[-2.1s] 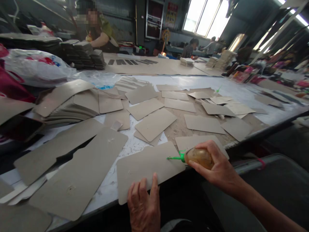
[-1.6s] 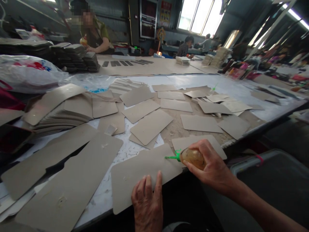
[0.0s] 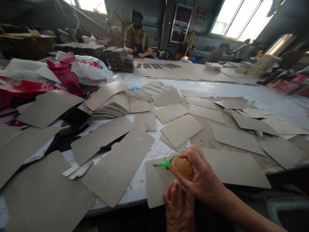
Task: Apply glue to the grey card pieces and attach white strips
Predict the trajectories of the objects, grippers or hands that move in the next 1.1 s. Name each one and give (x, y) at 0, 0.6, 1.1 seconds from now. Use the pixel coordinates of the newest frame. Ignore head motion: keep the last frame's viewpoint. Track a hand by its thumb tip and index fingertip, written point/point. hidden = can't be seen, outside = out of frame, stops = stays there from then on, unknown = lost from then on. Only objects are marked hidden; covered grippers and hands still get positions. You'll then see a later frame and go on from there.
glue squeeze bottle with green nozzle: (181, 167) (205, 164) (227, 162)
grey card piece with tab: (167, 179) (171, 177) (174, 176)
right hand: (179, 168)/(178, 162) (203, 164)/(204, 159) (222, 161)/(226, 157)

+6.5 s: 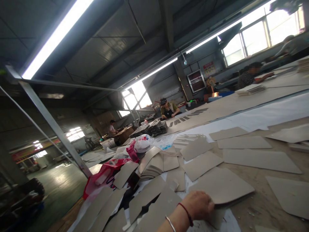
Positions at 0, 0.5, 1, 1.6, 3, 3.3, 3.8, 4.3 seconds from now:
grey card piece with tab: (222, 186) (219, 187) outside outside outside outside outside outside
left hand: (214, 210)/(208, 205) (196, 191)/(196, 188) outside outside outside unknown

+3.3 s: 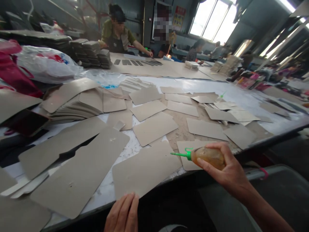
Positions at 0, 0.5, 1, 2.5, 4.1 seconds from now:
glue squeeze bottle with green nozzle: (207, 157) (198, 160) (192, 156) (140, 175) (180, 156)
grey card piece with tab: (149, 167) (145, 169) (145, 170) (142, 179) (145, 175)
right hand: (199, 159)/(206, 150) (192, 160)/(196, 153) (188, 157)/(191, 150) (140, 178)/(137, 169) (177, 157)/(180, 150)

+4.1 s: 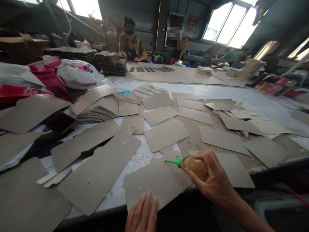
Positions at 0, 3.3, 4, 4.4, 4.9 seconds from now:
grey card piece with tab: (155, 182) outside outside outside hidden

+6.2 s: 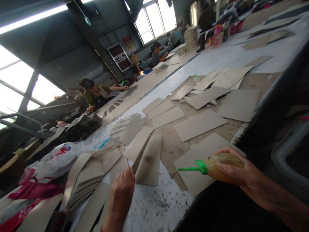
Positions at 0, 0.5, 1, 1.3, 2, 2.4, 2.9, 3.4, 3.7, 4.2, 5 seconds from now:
glue squeeze bottle with green nozzle: (223, 168) (207, 187) (158, 223) (151, 228) outside outside (161, 204) (193, 189) (191, 191) (184, 192) (179, 186)
grey card piece with tab: (142, 153) (165, 203) (158, 209) (159, 209) (158, 208) (158, 207) (160, 209) (162, 215) stops
left hand: (130, 174)/(133, 170) outside outside outside outside outside outside outside outside/(164, 231) outside/(164, 231) outside
right hand: (219, 163)/(218, 155) (199, 189)/(202, 171) (157, 227)/(154, 211) outside/(146, 220) outside outside/(146, 231) (155, 213)/(161, 190) (189, 194)/(189, 178) (188, 193)/(185, 183) (183, 193)/(178, 184) (175, 190)/(174, 178)

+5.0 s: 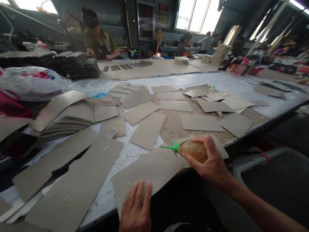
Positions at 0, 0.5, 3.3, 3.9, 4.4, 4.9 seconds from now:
glue squeeze bottle with green nozzle: (192, 151) (142, 178) (198, 144) (249, 145) (247, 147) (246, 147)
grey card piece with tab: (146, 175) (141, 180) hidden (161, 112) (162, 126) (162, 126)
grey card piece with tab: (148, 130) (148, 130) (148, 130) (148, 130) (148, 130) (141, 137)
left hand: (141, 200)/(150, 184) (147, 205)/(151, 189) unknown
right hand: (186, 153)/(191, 143) (143, 180)/(139, 171) (197, 139)/(198, 134) (252, 136)/(244, 134) (252, 140)/(244, 138) (251, 141)/(240, 139)

